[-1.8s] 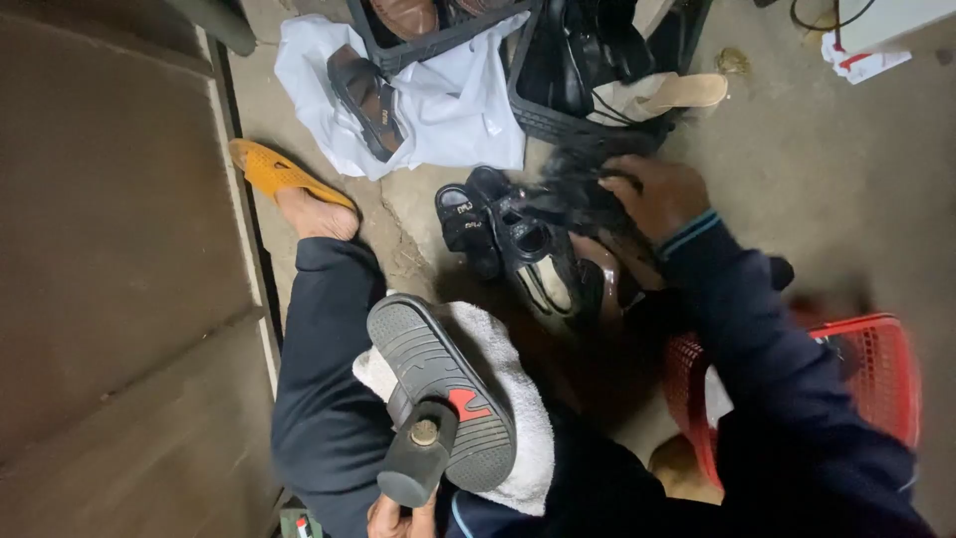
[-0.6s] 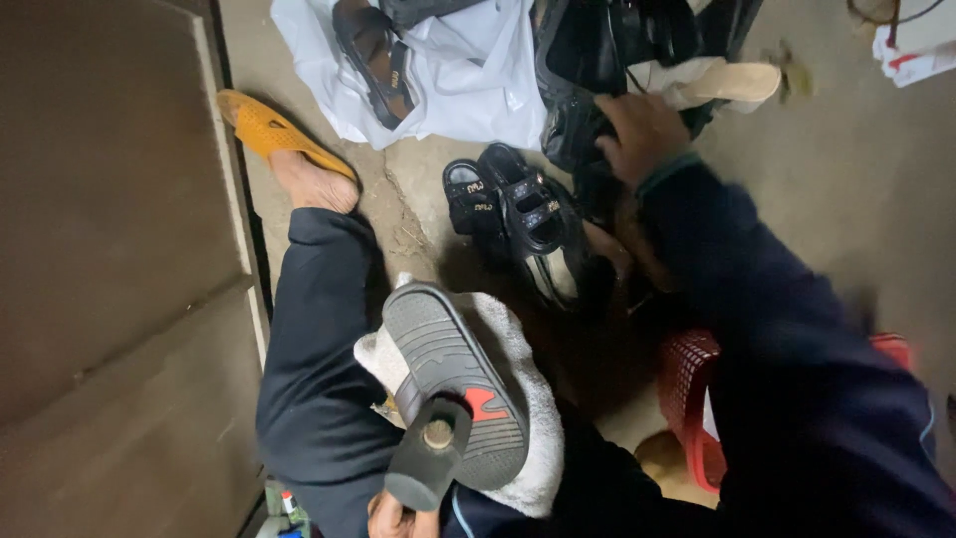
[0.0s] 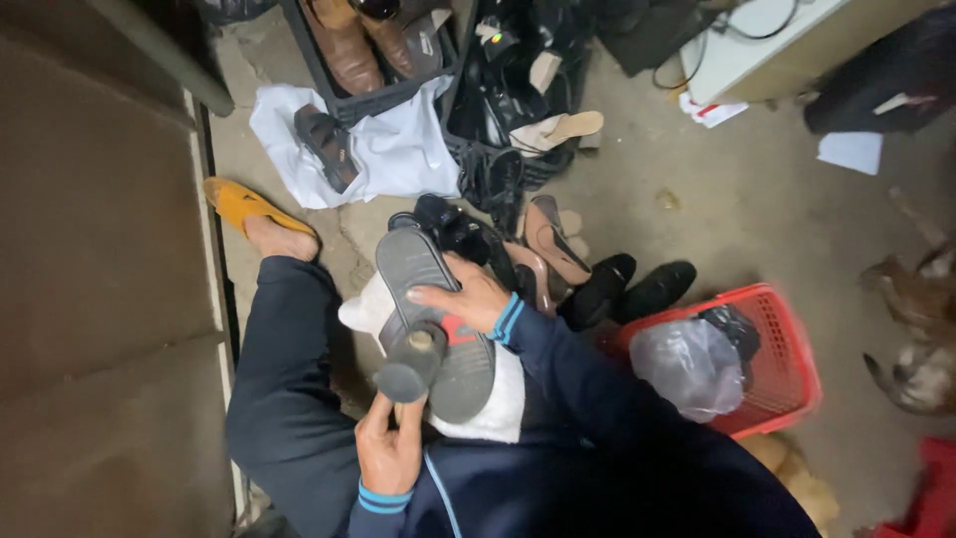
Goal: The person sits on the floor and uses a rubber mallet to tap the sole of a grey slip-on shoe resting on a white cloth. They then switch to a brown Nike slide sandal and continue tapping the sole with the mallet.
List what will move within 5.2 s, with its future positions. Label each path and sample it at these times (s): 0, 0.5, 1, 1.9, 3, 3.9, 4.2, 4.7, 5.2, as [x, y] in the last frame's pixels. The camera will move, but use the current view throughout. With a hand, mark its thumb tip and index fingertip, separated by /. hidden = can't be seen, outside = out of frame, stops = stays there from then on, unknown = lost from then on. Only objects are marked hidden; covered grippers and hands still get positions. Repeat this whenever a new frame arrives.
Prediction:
rubber mallet with wooden handle: [411, 366] [524, 420] [507, 424] [369, 304] [394, 334] [381, 339] [387, 347] [406, 343] [363, 328]
grey-soled slide sandal with red logo: [436, 321] [548, 323] [501, 323] [415, 247] [448, 238] [451, 267] [446, 275] [450, 281] [414, 279]
left hand: [420, 391]/[417, 367] [509, 453]/[498, 406] [504, 446]/[483, 417] [372, 323]/[376, 320] [396, 360]/[392, 367] [386, 367]/[386, 373] [391, 371]/[393, 362] [408, 361]/[403, 355] [367, 356]/[373, 358]
right hand: [414, 293]/[414, 267] [538, 313]/[536, 281] [464, 312]/[480, 274] [379, 221]/[384, 211] [435, 201]/[455, 194] [468, 227]/[482, 212] [465, 243]/[468, 227] [466, 267]/[463, 236] [451, 258]/[449, 245]

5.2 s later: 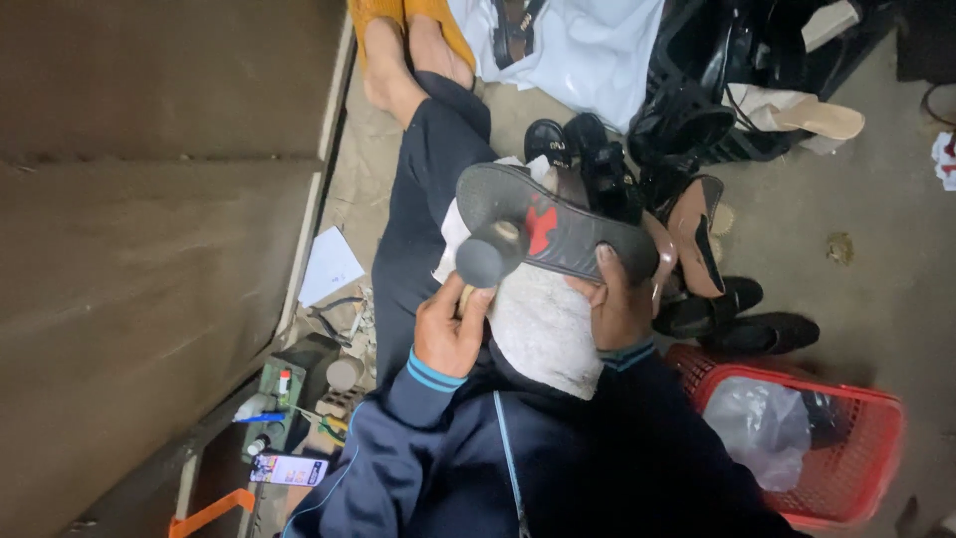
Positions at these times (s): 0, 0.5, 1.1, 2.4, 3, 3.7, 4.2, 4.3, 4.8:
rubber mallet with wooden handle: [487, 259] [504, 273] [500, 278] [516, 308] [505, 288] [495, 292] [516, 298] [517, 302] [509, 283]
grey-soled slide sandal with red logo: [556, 227] [553, 218] [533, 236] [530, 241] [544, 197] [542, 186] [590, 197] [589, 200] [590, 225]
left hand: [480, 291]/[484, 294] [497, 301]/[499, 296] [491, 306]/[482, 323] [507, 334]/[510, 330] [496, 318]/[493, 320] [484, 322]/[487, 326] [506, 326]/[498, 299] [512, 328]/[512, 302] [501, 312]/[503, 289]
right hand: [623, 236]/[621, 214] [607, 248]/[643, 226] [572, 275]/[574, 283] [579, 276]/[571, 268] [541, 256]/[553, 248] [542, 155]/[552, 143] [618, 178]/[629, 162] [613, 181]/[623, 169] [627, 196]/[629, 193]

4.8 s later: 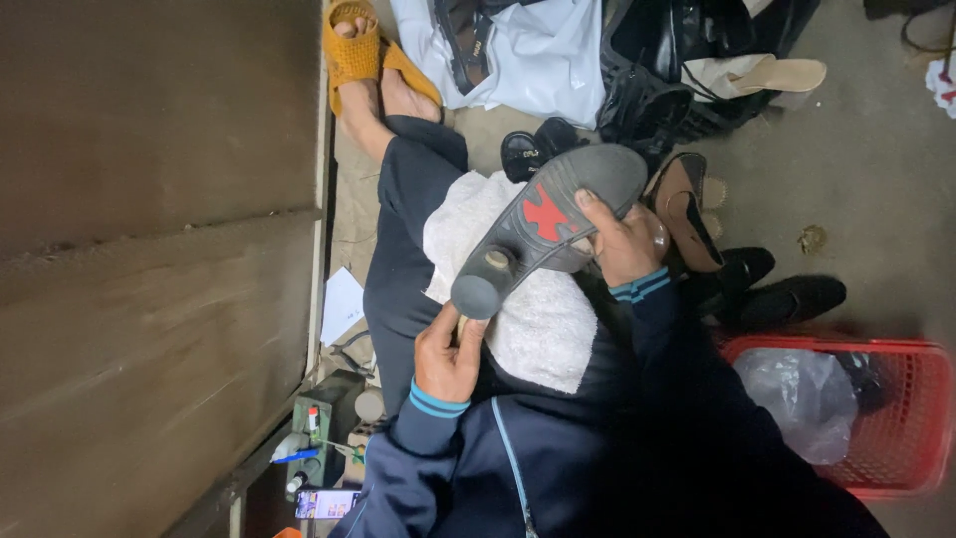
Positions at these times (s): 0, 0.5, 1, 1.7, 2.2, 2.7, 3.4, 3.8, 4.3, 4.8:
grey-soled slide sandal with red logo: [553, 218] [551, 220] [551, 226] [548, 236] [533, 238] [529, 243] [497, 242] [495, 242] [503, 237] [506, 240]
left hand: [478, 314]/[477, 292] [483, 323]/[484, 300] [489, 325]/[485, 301] [481, 318]/[475, 294] [481, 317]/[473, 294] [486, 322]/[477, 295] [475, 317]/[469, 312] [472, 315]/[464, 292] [483, 324]/[479, 306] [482, 330]/[482, 314]
right hand: [578, 184]/[585, 182] [569, 194]/[583, 181] [560, 204]/[578, 188] [581, 210]/[598, 192] [574, 228]/[617, 222] [613, 173]/[596, 167] [543, 248]/[556, 238] [513, 238]/[523, 221] [520, 241]/[538, 230] [520, 249]/[536, 246]

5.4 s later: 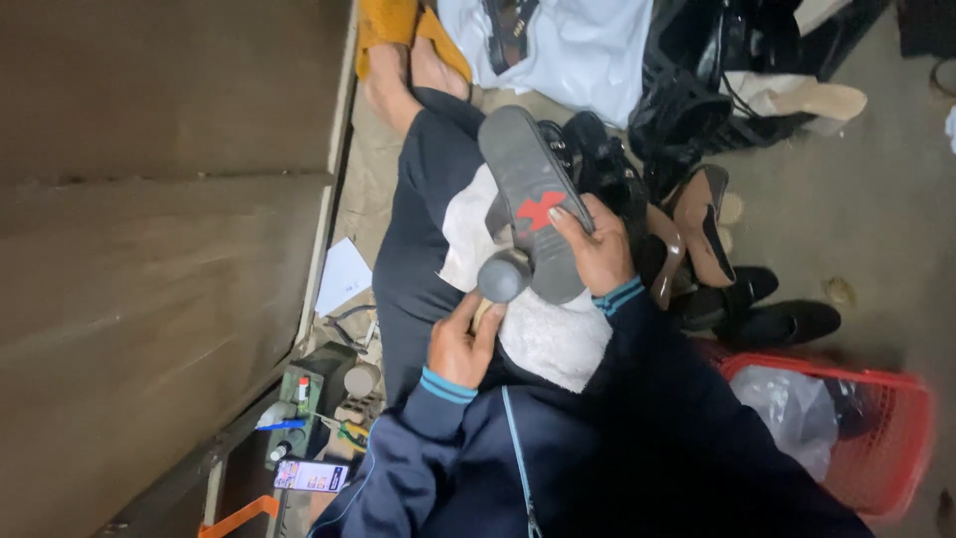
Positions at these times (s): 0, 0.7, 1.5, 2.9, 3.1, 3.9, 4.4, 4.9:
rubber mallet with wooden handle: [502, 278] [509, 299] [520, 293] [509, 290] [508, 286] [499, 282] [505, 286] [506, 287]
grey-soled slide sandal with red logo: [535, 205] [548, 202] [555, 201] [541, 206] [558, 196] [571, 205] [579, 201] [580, 203]
left hand: [496, 309]/[492, 290] [501, 328]/[497, 301] [515, 319]/[502, 297] [502, 320]/[497, 294] stops
right hand: [545, 210]/[557, 220] [556, 212]/[565, 220] [556, 204]/[561, 214] [536, 205]/[551, 187] [551, 192]/[564, 184] [574, 193]/[584, 187] [572, 190]/[594, 180] [576, 193]/[602, 183]

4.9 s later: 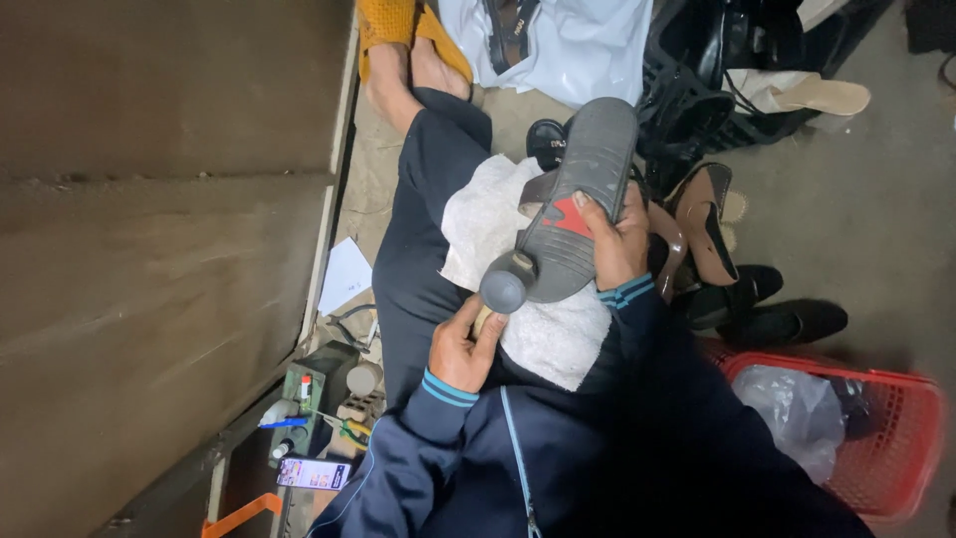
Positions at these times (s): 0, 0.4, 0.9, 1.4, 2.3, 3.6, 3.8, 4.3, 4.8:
left hand: [497, 316]/[494, 292] [499, 317]/[493, 292] [495, 317]/[491, 294] [491, 318]/[488, 297] [496, 320]/[492, 298] [503, 326]/[501, 303] [503, 330]/[503, 309] [518, 321]/[505, 296] [500, 305]/[491, 282]
right hand: [574, 192]/[600, 182] [566, 186]/[585, 171] [578, 186]/[600, 173] [579, 189]/[603, 174] [582, 188]/[606, 177] [589, 195]/[613, 177] [588, 192]/[612, 174] [593, 194]/[617, 176] [573, 174]/[581, 171]

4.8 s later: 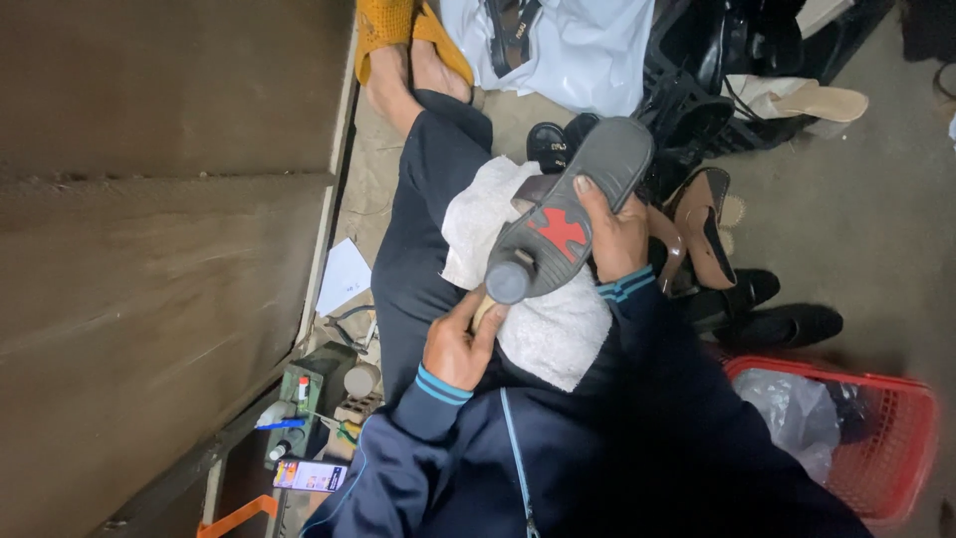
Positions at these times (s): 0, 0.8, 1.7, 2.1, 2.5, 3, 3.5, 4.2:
rubber mallet with wooden handle: [508, 279] [507, 288] [502, 276] [487, 274] [497, 270] [500, 276] stops
grey-soled slide sandal with red logo: [572, 211] [576, 217] [561, 217] [543, 218] [542, 221] [535, 241] [531, 241] [528, 243]
right hand: [576, 174]/[583, 172] [591, 180]/[605, 188] [598, 187]/[600, 175] [566, 198]/[584, 185] [614, 180]/[619, 178] [583, 244]/[613, 221] [571, 275]/[578, 262] [568, 278]/[583, 277]

